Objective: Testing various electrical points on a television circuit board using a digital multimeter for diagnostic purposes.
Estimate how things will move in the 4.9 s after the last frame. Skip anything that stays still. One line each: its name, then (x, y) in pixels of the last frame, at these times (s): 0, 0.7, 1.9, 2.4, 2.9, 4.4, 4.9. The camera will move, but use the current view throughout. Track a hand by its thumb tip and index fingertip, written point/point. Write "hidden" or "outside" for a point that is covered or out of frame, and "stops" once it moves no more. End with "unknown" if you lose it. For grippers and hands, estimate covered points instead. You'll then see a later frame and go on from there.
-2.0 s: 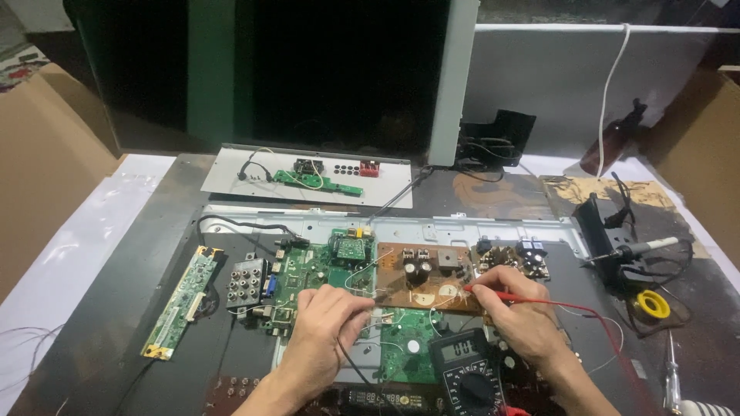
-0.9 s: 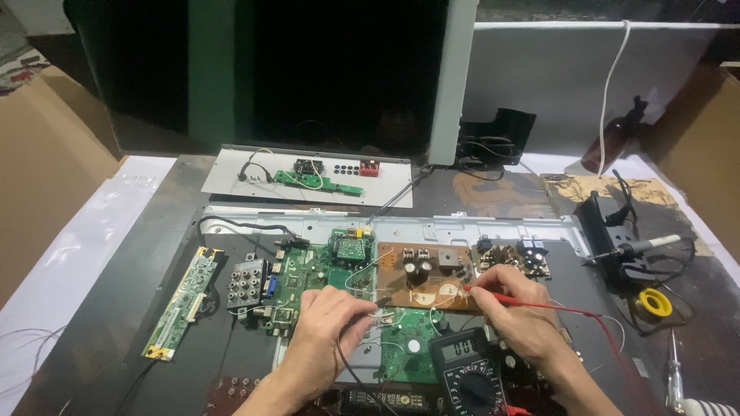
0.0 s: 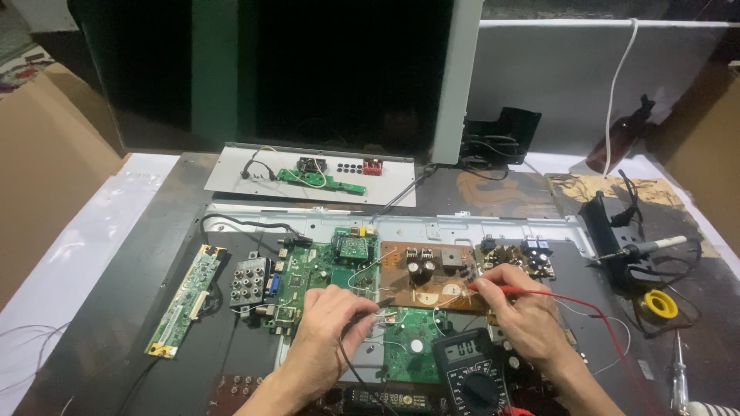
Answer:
black multimeter probe: (368, 312) (367, 309) (367, 306) (367, 306) (368, 307) (374, 366) (376, 372)
left hand: (376, 321)/(376, 313) (376, 316)/(376, 307) (374, 316)/(376, 305) (374, 315)/(377, 304) (373, 316)/(377, 304) (382, 368)/(379, 370) (384, 375)/(380, 374)

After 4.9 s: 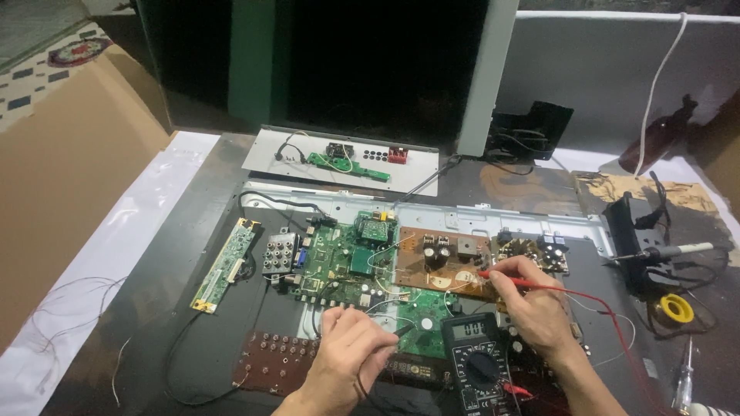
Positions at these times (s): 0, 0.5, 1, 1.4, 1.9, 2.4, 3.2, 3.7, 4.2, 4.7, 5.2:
red multimeter probe: (515, 281) (498, 295) (490, 297) (486, 300) (493, 293) (495, 295) (494, 295) (484, 292) (472, 291) stops
right hand: (494, 276)/(490, 278) (481, 290)/(475, 298) (472, 293)/(467, 301) (465, 299)/(458, 308) (476, 285)/(469, 301) (476, 288)/(473, 305) (476, 286)/(472, 304) (466, 291)/(459, 295) (457, 293)/(445, 296) (456, 294)/(442, 290) (456, 296)/(443, 290)

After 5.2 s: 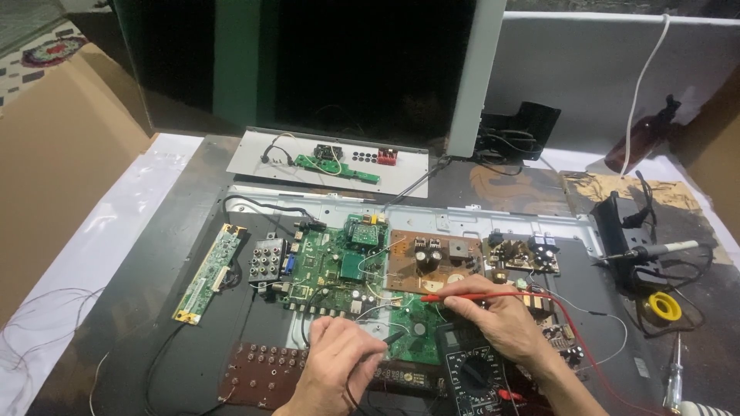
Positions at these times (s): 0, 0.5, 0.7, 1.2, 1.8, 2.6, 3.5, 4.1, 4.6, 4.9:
red multimeter probe: (465, 296) (465, 296) (466, 296) (465, 295) (503, 279) (512, 274) stops
black multimeter probe: (379, 347) (380, 346) (380, 346) (379, 346) (381, 345) (381, 345) (378, 342) (381, 329) stops
left hand: (382, 351)/(382, 352) (384, 350)/(381, 351) (385, 352)/(381, 352) (383, 352)/(381, 352) (384, 352)/(380, 353) (382, 354)/(381, 353) (381, 348)/(382, 345) (378, 343)/(383, 334) stops
right hand: (449, 300)/(436, 294) (449, 297)/(435, 295) (448, 297)/(432, 295) (449, 298)/(435, 293) (491, 272)/(482, 286) stops

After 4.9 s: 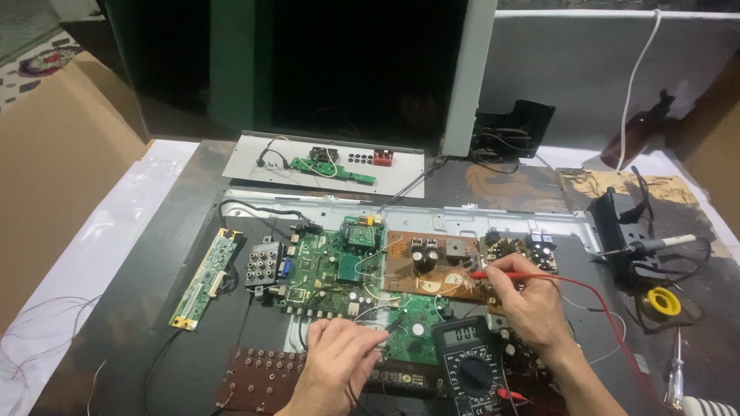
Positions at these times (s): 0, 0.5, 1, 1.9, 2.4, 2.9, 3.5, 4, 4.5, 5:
left hand: (375, 351)/(383, 336) (377, 353)/(384, 336) (378, 352)/(383, 337) (376, 350)/(380, 335) (376, 349)/(381, 335) (376, 350)/(384, 337) (386, 362)/(390, 339) (386, 356)/(388, 347) (383, 355)/(384, 351) (379, 354)/(382, 353)

